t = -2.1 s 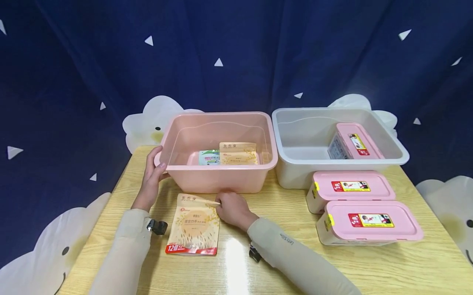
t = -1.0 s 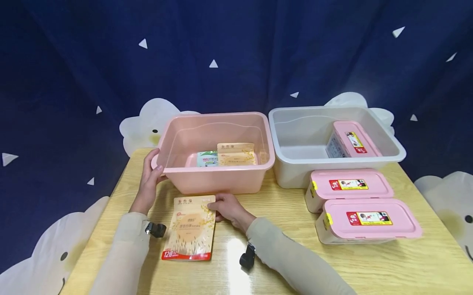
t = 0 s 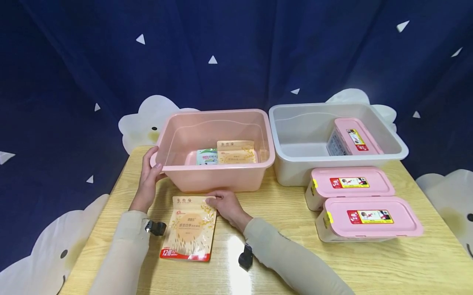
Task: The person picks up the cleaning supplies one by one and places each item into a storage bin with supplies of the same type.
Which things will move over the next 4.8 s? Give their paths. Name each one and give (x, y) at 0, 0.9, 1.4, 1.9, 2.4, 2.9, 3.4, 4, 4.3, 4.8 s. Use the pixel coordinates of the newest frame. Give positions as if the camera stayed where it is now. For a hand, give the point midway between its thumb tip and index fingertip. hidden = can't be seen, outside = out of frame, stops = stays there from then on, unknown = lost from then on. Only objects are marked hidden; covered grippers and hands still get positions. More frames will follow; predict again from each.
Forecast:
beige soap pouch with red stripe: (189, 228) (188, 227) (187, 227) (196, 218) (202, 211) (206, 209) (209, 202) (211, 201) (214, 198) (221, 202)
right hand: (208, 199) (204, 196) (203, 196) (211, 189) (216, 184) (216, 183) (224, 182) (225, 181) stops

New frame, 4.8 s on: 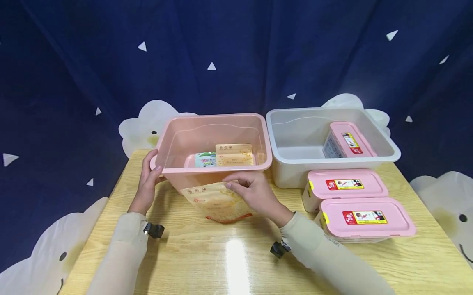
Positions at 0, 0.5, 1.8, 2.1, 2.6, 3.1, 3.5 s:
beige soap pouch with red stripe: (220, 202) (232, 211) (243, 190) (244, 188) (245, 182) (247, 173) (250, 164)
right hand: (226, 184) (233, 194) (256, 165) (259, 160) (260, 152) (263, 142) (266, 131)

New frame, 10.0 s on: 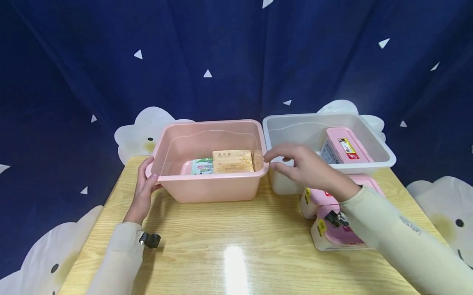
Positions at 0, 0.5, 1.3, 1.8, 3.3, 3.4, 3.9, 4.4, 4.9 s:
left hand: (156, 165) (156, 165) (154, 166) (177, 168) (268, 166) (277, 173) (308, 201) (330, 224) (340, 218)
right hand: (270, 162) (286, 167) (296, 167) (303, 169) (372, 154) (379, 151) (402, 150) (397, 154) (388, 157)

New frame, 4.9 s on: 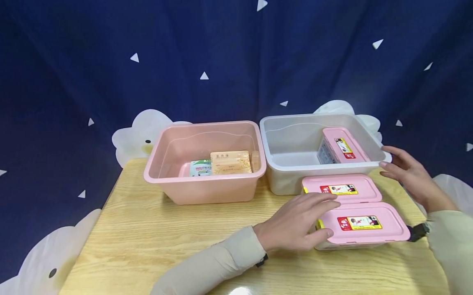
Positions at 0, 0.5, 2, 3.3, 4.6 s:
pink-lidded laundry pod box: (358, 226) (358, 226) (358, 226) (357, 226) (349, 230)
left hand: (336, 217) (338, 212) (337, 224) (344, 231) (333, 229)

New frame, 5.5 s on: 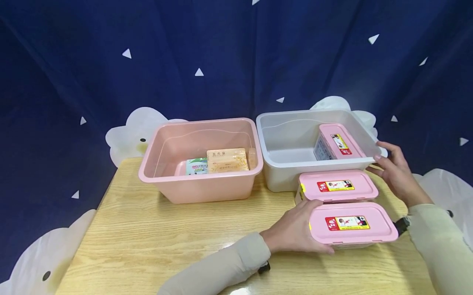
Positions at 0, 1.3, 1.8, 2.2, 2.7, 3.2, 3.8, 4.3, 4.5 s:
pink-lidded laundry pod box: (348, 226) (349, 226) (349, 222) (349, 211) (351, 207) (352, 199) (346, 178) (330, 155) hidden
left hand: (332, 226) (331, 226) (327, 216) (326, 206) (327, 199) (325, 191) (320, 170) (307, 147) unknown

